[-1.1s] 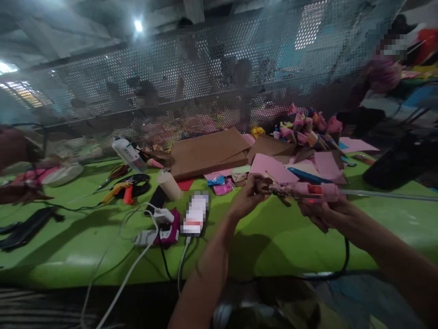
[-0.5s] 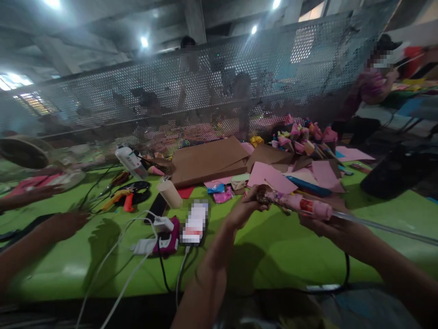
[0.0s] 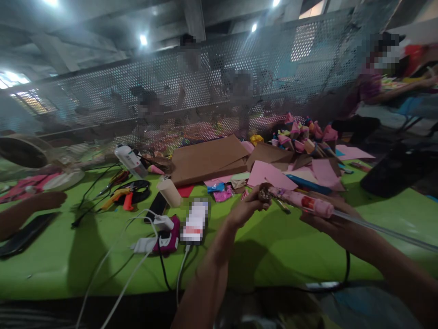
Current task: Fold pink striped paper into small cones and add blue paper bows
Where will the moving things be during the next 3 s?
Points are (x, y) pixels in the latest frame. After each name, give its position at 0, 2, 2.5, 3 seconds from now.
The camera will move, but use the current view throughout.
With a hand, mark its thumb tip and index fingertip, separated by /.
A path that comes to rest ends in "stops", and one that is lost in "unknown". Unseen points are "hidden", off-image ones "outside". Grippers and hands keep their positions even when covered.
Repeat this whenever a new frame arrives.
left hand: (266, 207)/(271, 186) (267, 200)/(267, 190) (263, 198)/(262, 186) (260, 200)/(260, 188)

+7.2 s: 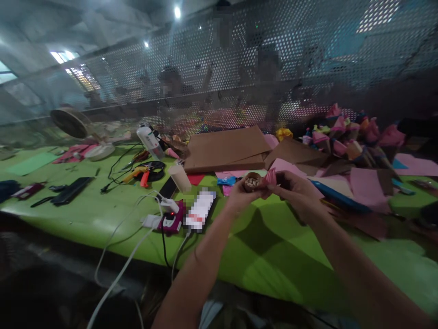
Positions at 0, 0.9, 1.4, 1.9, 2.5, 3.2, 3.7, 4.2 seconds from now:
small brown paper cone: (252, 182) (259, 185) (259, 185) (259, 185) (259, 184) (260, 185) (262, 188) (264, 188)
folded pink striped paper: (270, 181) (282, 176) (279, 176) stops
left hand: (269, 191)/(259, 181) (266, 192)/(263, 184) (262, 192)/(263, 182) (262, 193)/(263, 184) (262, 192)/(262, 183) (261, 194)/(261, 184) (261, 194)/(264, 186) (273, 194)/(267, 187)
right hand: (266, 185)/(267, 181) (280, 177)/(287, 173) (278, 179)/(283, 174) (278, 179)/(281, 174) (276, 179)/(280, 174) (275, 178)/(279, 172) (274, 177)/(279, 174) (271, 177)/(278, 173)

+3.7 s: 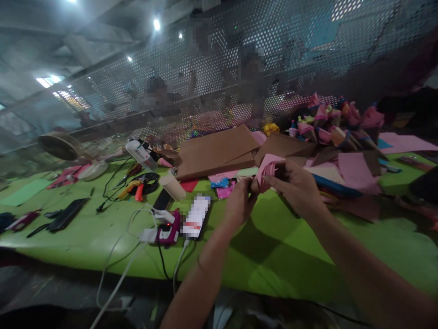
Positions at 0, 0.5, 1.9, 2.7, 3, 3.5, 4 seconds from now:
small brown paper cone: (255, 186) (255, 187) (252, 189) (250, 193) (249, 193) (249, 194) (248, 197)
folded pink striped paper: (266, 174) (264, 174) (257, 176) stops
left hand: (254, 192)/(256, 184) (264, 192)/(259, 186) (258, 189)/(258, 187) (255, 189)/(255, 191) stops
right hand: (261, 176)/(267, 172) (258, 176)/(266, 171) (258, 182)/(258, 185) (258, 183)/(257, 186) (259, 181)/(258, 184) (258, 184)/(257, 185) (258, 186)/(258, 188)

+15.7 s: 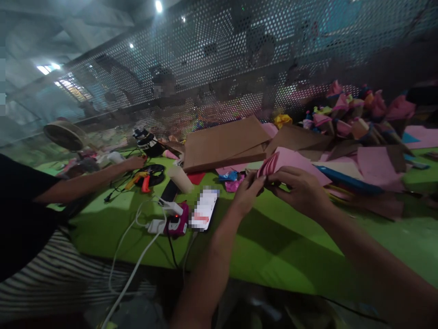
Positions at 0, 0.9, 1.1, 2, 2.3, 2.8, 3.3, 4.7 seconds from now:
left hand: (266, 176)/(263, 180) (257, 169)/(261, 177) (260, 172)/(260, 182) (261, 174)/(261, 180) stops
right hand: (270, 184)/(264, 185) (274, 175)/(273, 176) (270, 178)/(265, 179) (271, 179)/(264, 181) (273, 180)/(266, 181) (271, 181)/(266, 184) (271, 183)/(266, 183) (270, 179)/(265, 181)

